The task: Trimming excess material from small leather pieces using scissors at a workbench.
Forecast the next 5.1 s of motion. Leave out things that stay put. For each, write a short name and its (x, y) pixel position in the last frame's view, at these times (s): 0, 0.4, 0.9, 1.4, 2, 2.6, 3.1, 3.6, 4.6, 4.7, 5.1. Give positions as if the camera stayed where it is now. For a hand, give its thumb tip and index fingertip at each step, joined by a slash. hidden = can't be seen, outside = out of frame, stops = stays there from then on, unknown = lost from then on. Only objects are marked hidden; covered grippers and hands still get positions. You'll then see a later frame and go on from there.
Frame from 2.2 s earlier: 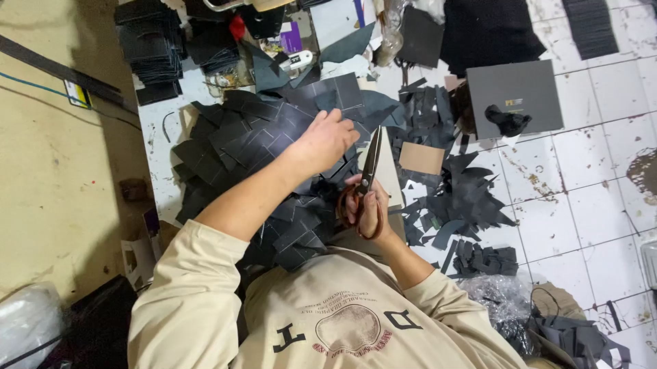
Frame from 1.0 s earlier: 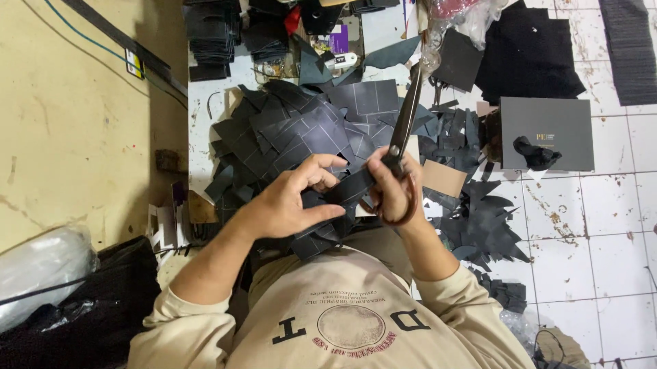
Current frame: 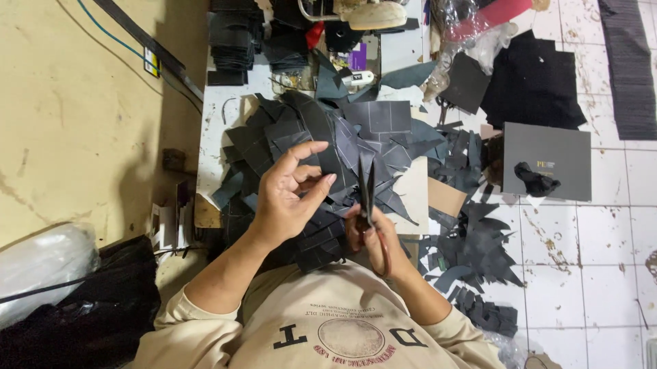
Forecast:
large scissors with red-brown handles: (366, 215) (352, 219) (353, 219) (353, 216) (356, 209) (358, 210) (357, 215) (359, 213) (375, 186) (366, 184) (398, 186)
long black leather strip: (328, 149) (318, 139) (321, 141) (321, 136) (328, 142) (332, 143) (332, 145) (335, 147) (336, 184) (336, 186) (326, 165)
left hand: (331, 181)/(322, 143) (328, 182)/(320, 147) (331, 184)/(321, 152) (331, 184)/(322, 153) (340, 193)/(331, 161) (344, 198)/(335, 163) (340, 198)/(332, 162) (341, 201)/(333, 160) (315, 170)/(316, 135) (330, 172)/(343, 159) (320, 174)/(329, 172)
right hand: (370, 231)/(341, 217) (349, 242)/(333, 216) (347, 240)/(333, 216) (354, 243)/(335, 222) (353, 234)/(337, 214) (356, 237)/(339, 218) (355, 242)/(339, 224) (358, 233)/(344, 227) (359, 194)/(355, 193) (351, 192)/(346, 194) (384, 197)/(372, 190)

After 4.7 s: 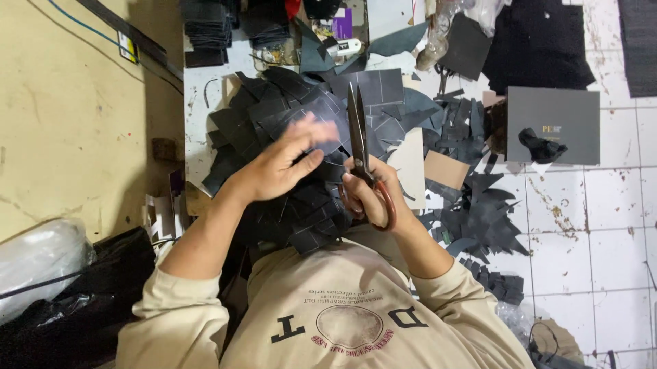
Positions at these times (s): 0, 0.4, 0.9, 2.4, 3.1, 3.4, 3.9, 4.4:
large scissors with red-brown handles: (361, 167) (394, 168) (342, 192) (343, 193) (398, 171) (422, 174) (401, 165) (369, 170)
long black leather strip: (331, 170) (318, 150) (316, 158) (310, 163) hidden hidden hidden hidden
small rectangular black leather piece: hidden hidden hidden hidden hidden hidden (380, 162) (334, 161)
left hand: (323, 156)/(337, 142) (312, 159)/(321, 157) (324, 161)/(329, 164) (327, 163)/(330, 170) (351, 150)/(356, 123) (383, 133)/(402, 106) (373, 161)/(378, 170) (328, 181)/(327, 143)
right hand: (345, 177)/(341, 178) (380, 180)/(369, 173) (341, 213)/(324, 195) (338, 202)/(330, 201) (405, 173)/(374, 175) (429, 176)/(398, 178) (395, 168)/(377, 168) (348, 176)/(348, 173)

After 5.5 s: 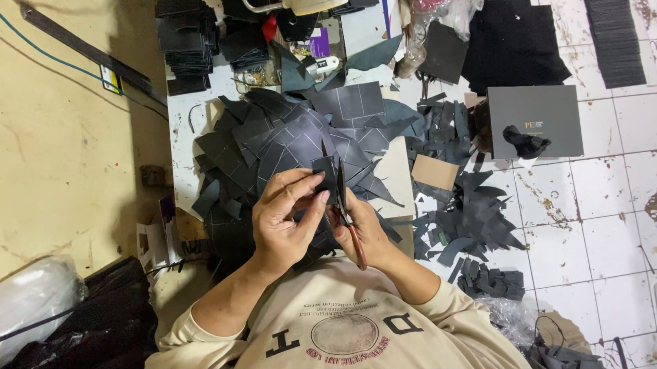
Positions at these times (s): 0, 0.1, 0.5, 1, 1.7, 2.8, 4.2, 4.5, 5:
large scissors with red-brown handles: (343, 208) (344, 209) (344, 209) (346, 209) (347, 211) (345, 215) (346, 213) (347, 212) (362, 190)
small rectangular black leather piece: (324, 176) (326, 178) (325, 177) (327, 179) (329, 184) (328, 191) (331, 196) (331, 196) (318, 207)
left hand: (323, 195)/(318, 175) (325, 196)/(320, 176) (327, 195)/(321, 175) (328, 196)/(323, 178) (328, 201)/(325, 182) (327, 204)/(327, 181) (329, 210)/(331, 186) (327, 211)/(333, 189) (326, 212)/(332, 177)
right hand: (337, 229)/(325, 216) (338, 227)/(328, 216) (342, 227)/(331, 222) (343, 230)/(332, 220) (346, 231)/(332, 224) (346, 238)/(334, 232) (345, 231)/(333, 219) (349, 230)/(335, 221) (341, 198)/(339, 198)

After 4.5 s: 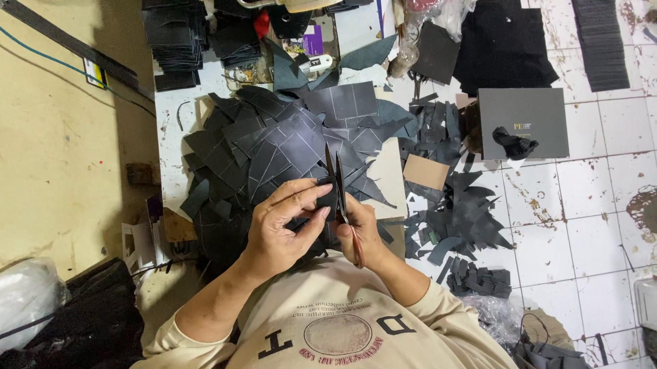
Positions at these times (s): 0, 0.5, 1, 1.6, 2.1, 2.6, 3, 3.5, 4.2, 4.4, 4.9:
large scissors with red-brown handles: (342, 211) (357, 189) (348, 188) (335, 221) (337, 218) (338, 218) (339, 216) (339, 215) (340, 211) stops
small rectangular black leather piece: (326, 195) (313, 205) (314, 181) (304, 170) (310, 172) (311, 172) (310, 172) (312, 174) (325, 189) stops
left hand: (322, 209)/(329, 187) (321, 211)/(328, 175) (311, 191)/(308, 171) (305, 187)/(302, 158) (311, 189)/(306, 162) (310, 188)/(304, 161) (310, 188)/(304, 162) (312, 192)/(308, 161) (322, 204)/(324, 171) stops
right hand: (344, 228)/(329, 220) (336, 197)/(334, 196) (330, 194)/(326, 194) (333, 238)/(314, 220) (336, 235)/(316, 219) (338, 241)/(320, 224) (341, 240)/(322, 225) (338, 237)/(323, 223) (334, 227)/(325, 219) (337, 226)/(328, 222) (339, 227)/(331, 222)

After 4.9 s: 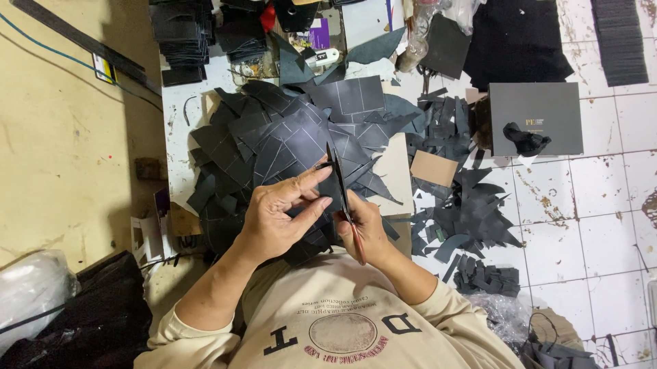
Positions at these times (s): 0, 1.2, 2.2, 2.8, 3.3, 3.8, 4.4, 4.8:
large scissors with red-brown handles: (346, 207) (356, 205) (344, 205) (340, 217) (340, 215) (338, 211) (372, 178) (372, 179)
small rectangular black leather piece: (331, 187) (318, 173) (310, 178) (317, 181) (318, 181) (317, 183) (224, 48) (190, 73)
left hand: (326, 201)/(329, 166) (316, 189)/(310, 153) (308, 185)/(292, 160) (318, 191)/(312, 174) (319, 192)/(313, 176) (320, 192)/(314, 174) (222, 50)/(221, 34) (193, 76)/(200, 71)
right hand: (340, 223)/(333, 217) (350, 214)/(333, 203) (337, 214)/(324, 212) (336, 234)/(320, 222) (337, 233)/(322, 219) (334, 230)/(318, 218) (383, 180)/(354, 180) (380, 182)/(354, 184)

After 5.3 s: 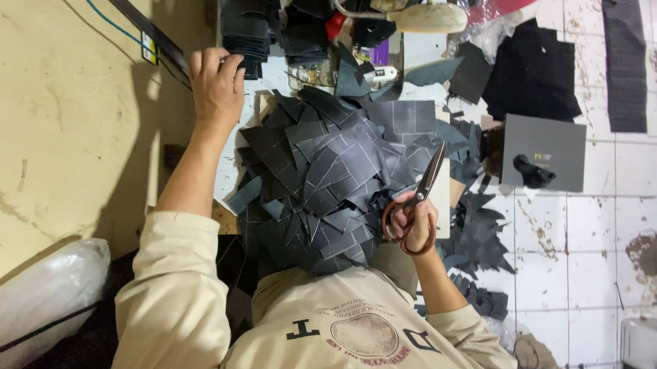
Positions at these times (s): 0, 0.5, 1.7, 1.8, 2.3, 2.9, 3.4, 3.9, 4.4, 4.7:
large scissors with red-brown handles: (419, 199) (423, 199) (413, 215) (410, 228) (396, 238) (393, 236) (399, 236) (397, 235) (399, 233) (402, 230)
left hand: (244, 69)/(239, 57) (330, 181)/(324, 159) (378, 217)/(369, 193) (379, 213)/(379, 193) (382, 212)/(382, 187) (383, 210)/(382, 187) (389, 215)/(390, 194) (388, 217)/(388, 192) (392, 220)/(392, 198) (393, 222)/(393, 201)
right hand: (422, 203)/(397, 201) (424, 202)/(402, 196) (398, 220)/(389, 214) (403, 242)/(386, 230) (397, 265)/(371, 232) (398, 264)/(370, 238) (402, 259)/(374, 229) (400, 261)/(376, 236) (403, 260)/(378, 236) (406, 255)/(382, 239)

